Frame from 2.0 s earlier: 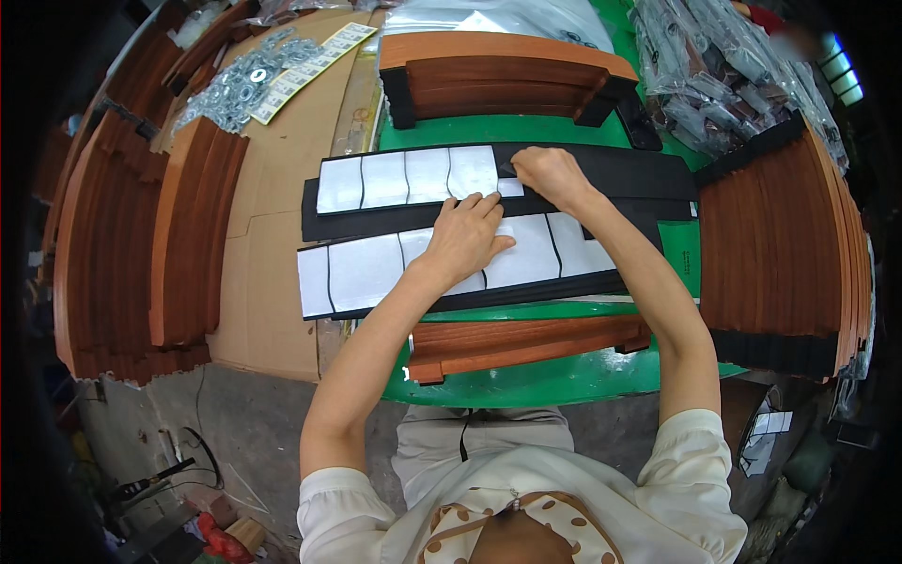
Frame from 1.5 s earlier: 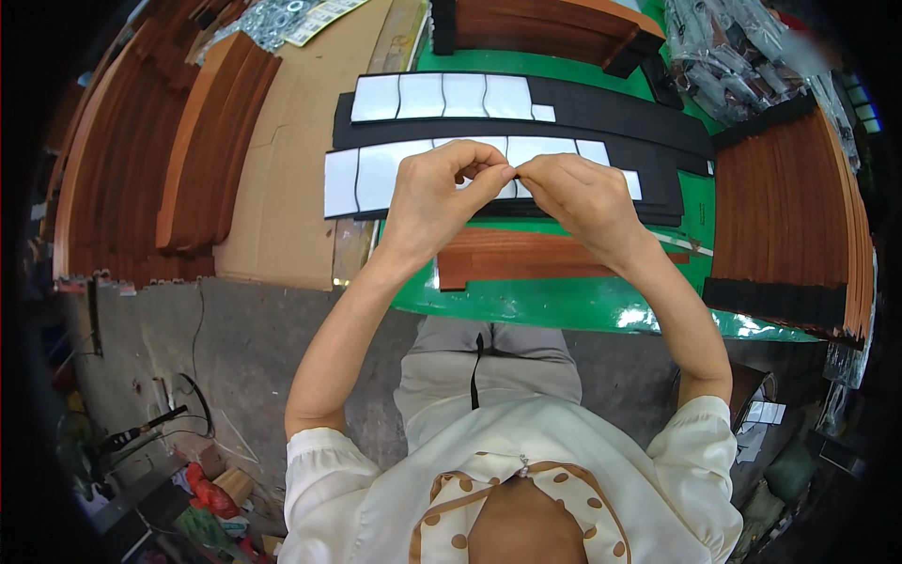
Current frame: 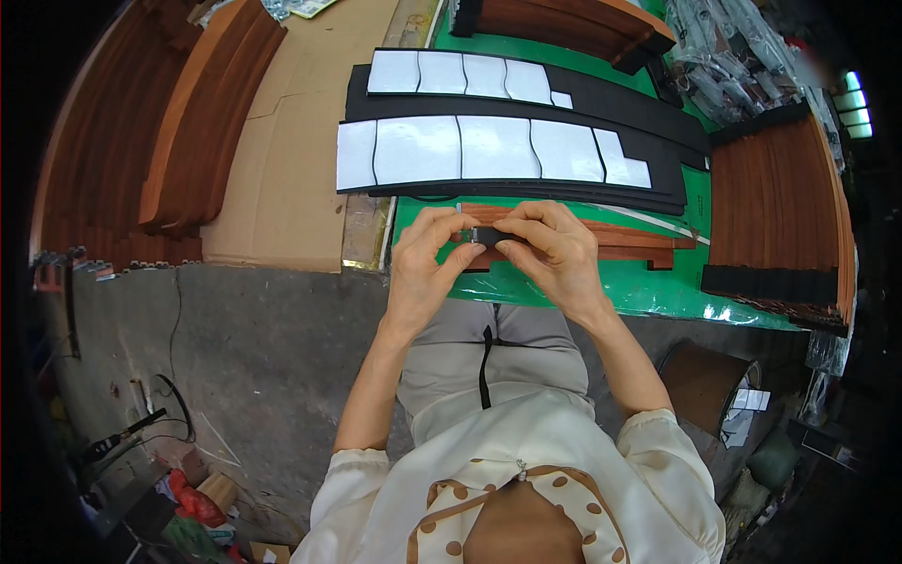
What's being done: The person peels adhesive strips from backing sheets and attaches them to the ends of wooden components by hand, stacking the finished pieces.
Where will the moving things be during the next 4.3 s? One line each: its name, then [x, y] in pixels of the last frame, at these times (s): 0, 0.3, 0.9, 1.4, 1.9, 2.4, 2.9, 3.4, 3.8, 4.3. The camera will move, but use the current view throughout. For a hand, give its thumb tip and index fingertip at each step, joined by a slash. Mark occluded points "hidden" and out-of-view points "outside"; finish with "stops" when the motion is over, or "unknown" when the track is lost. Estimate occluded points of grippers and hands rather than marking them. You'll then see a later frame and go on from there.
curved wooden board: [599, 241] [599, 241] [599, 241] [612, 237] [659, 242] stops
long black adhesive pad: hidden hidden hidden hidden [615, 149] [658, 158] [704, 225] [674, 245] stops
left hand: [477, 250]/[467, 223] [479, 249]/[469, 222] [473, 248]/[492, 225] [479, 257]/[500, 222] [611, 216]/[610, 195] [649, 153]/[627, 157] [693, 236]/[689, 215] [657, 256]/[659, 236] stops
right hand: [503, 248]/[504, 225] [502, 248]/[503, 225] [506, 245]/[509, 223] [625, 182]/[623, 166] [625, 168]/[626, 164] [662, 171]/[664, 168] [701, 238]/[706, 220] [679, 254]/[680, 239] stops

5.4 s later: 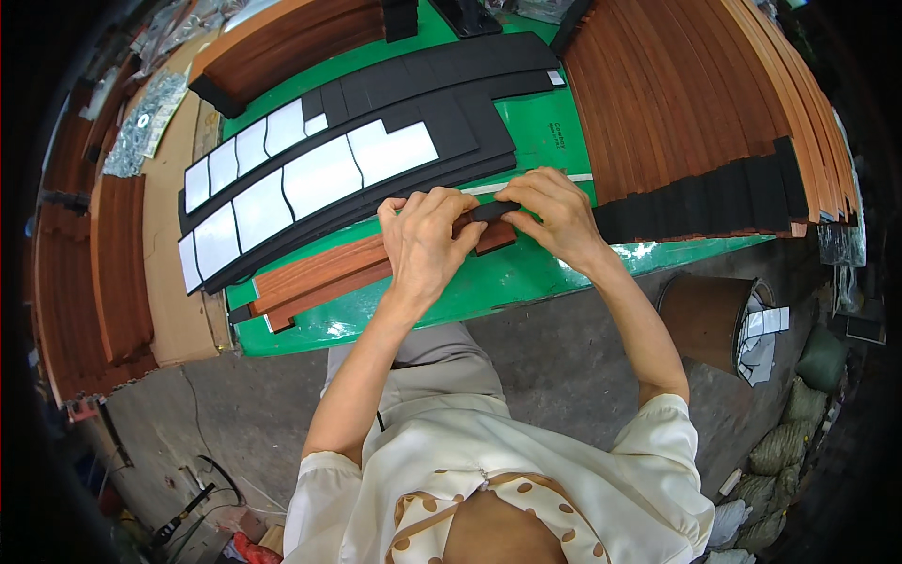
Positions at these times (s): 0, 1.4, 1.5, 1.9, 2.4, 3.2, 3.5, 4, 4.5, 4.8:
curved wooden board: [369, 268] [414, 240] [376, 250] [359, 252] [343, 284] stops
curved wooden board: [101, 265] [101, 265] [101, 265] [101, 265] [97, 268] [206, 216] [303, 270] [290, 276] [271, 277] [271, 277]
long black adhesive pad: [493, 211] [510, 204] [510, 204] hidden hidden hidden hidden hidden hidden hidden
left hand: [475, 226]/[469, 209] [348, 273]/[345, 254] [251, 307]/[243, 294] [274, 314]/[264, 300] [120, 288]/[101, 283] [275, 315]/[302, 278] [230, 320]/[212, 294] [263, 303]/[251, 284] [322, 173]/[322, 146] [336, 174]/[331, 148]
right hand: [510, 220]/[505, 194] [552, 174]/[539, 162] [550, 180]/[540, 175] [542, 203]/[538, 187] [571, 193]/[565, 181] [265, 264]/[272, 208] [399, 240]/[383, 213] [393, 248]/[380, 218] [340, 116]/[338, 111] [344, 119]/[343, 115]

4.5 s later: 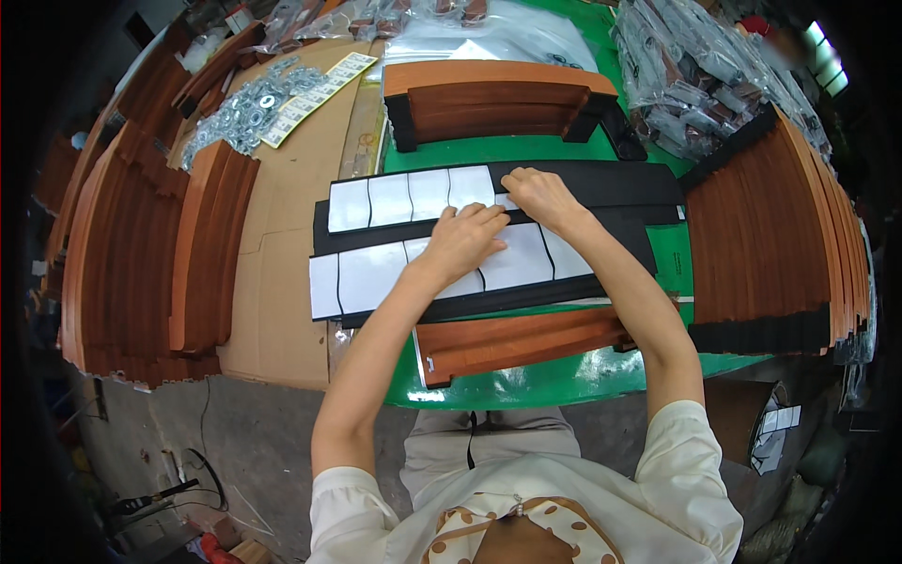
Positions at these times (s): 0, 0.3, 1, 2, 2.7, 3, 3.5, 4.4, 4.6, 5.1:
short black adhesive pad: [500, 180] [498, 193] [488, 285] [456, 350] [453, 351] [454, 349] [445, 356] [441, 360] [445, 362] [451, 363]
left hand: [499, 248]/[503, 223] [503, 251]/[500, 224] [477, 294]/[471, 282] [441, 363]/[432, 345] [441, 364]/[432, 347] [440, 362]/[431, 343] [440, 371]/[441, 358] [443, 370]/[437, 346] [439, 374]/[431, 351] [446, 374]/[437, 353]
right hand: [515, 197]/[515, 192] [511, 198]/[510, 195] [499, 297]/[495, 286] [471, 358]/[463, 340] [472, 356]/[463, 339] [479, 355]/[472, 331] [474, 369]/[462, 356] [546, 340]/[541, 324] [472, 376]/[470, 352] [472, 366]/[470, 352]

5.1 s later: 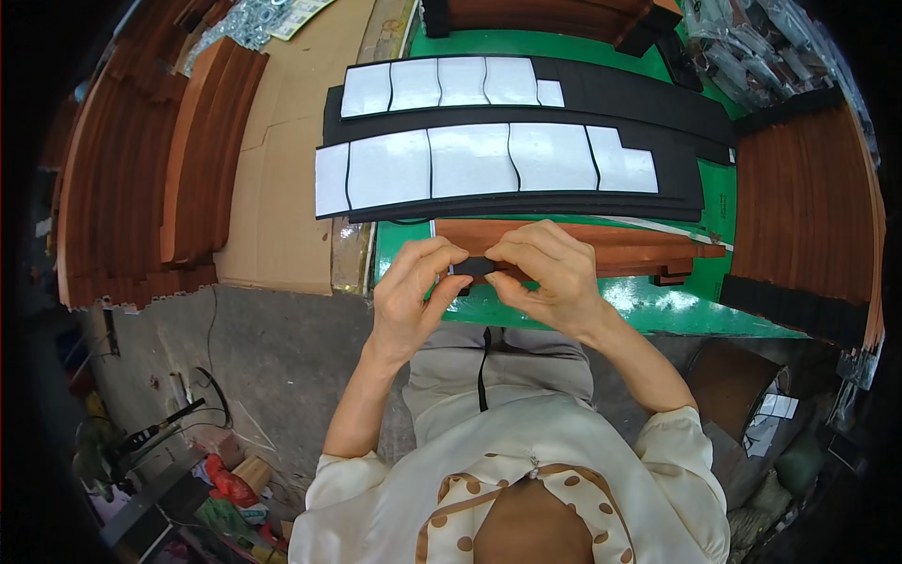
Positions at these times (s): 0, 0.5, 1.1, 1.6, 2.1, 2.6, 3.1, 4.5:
short black adhesive pad: [474, 266] [476, 266] [477, 252] [475, 256] [461, 265] [473, 263] hidden [451, 258]
long black adhesive pad: hidden hidden hidden hidden hidden hidden [619, 142] [711, 247]
left hand: [466, 279]/[457, 253] [467, 277]/[459, 253] [468, 267]/[459, 241] [466, 271]/[459, 244] [453, 277]/[471, 259] [461, 273]/[472, 243] [609, 221]/[618, 202] [680, 256]/[683, 230]
right hand: [497, 273]/[498, 254] [496, 270]/[499, 256] [498, 265]/[500, 244] [499, 266]/[499, 247] [493, 285]/[486, 260] [629, 202]/[625, 179] [635, 155]/[635, 149] [712, 258]/[718, 239]

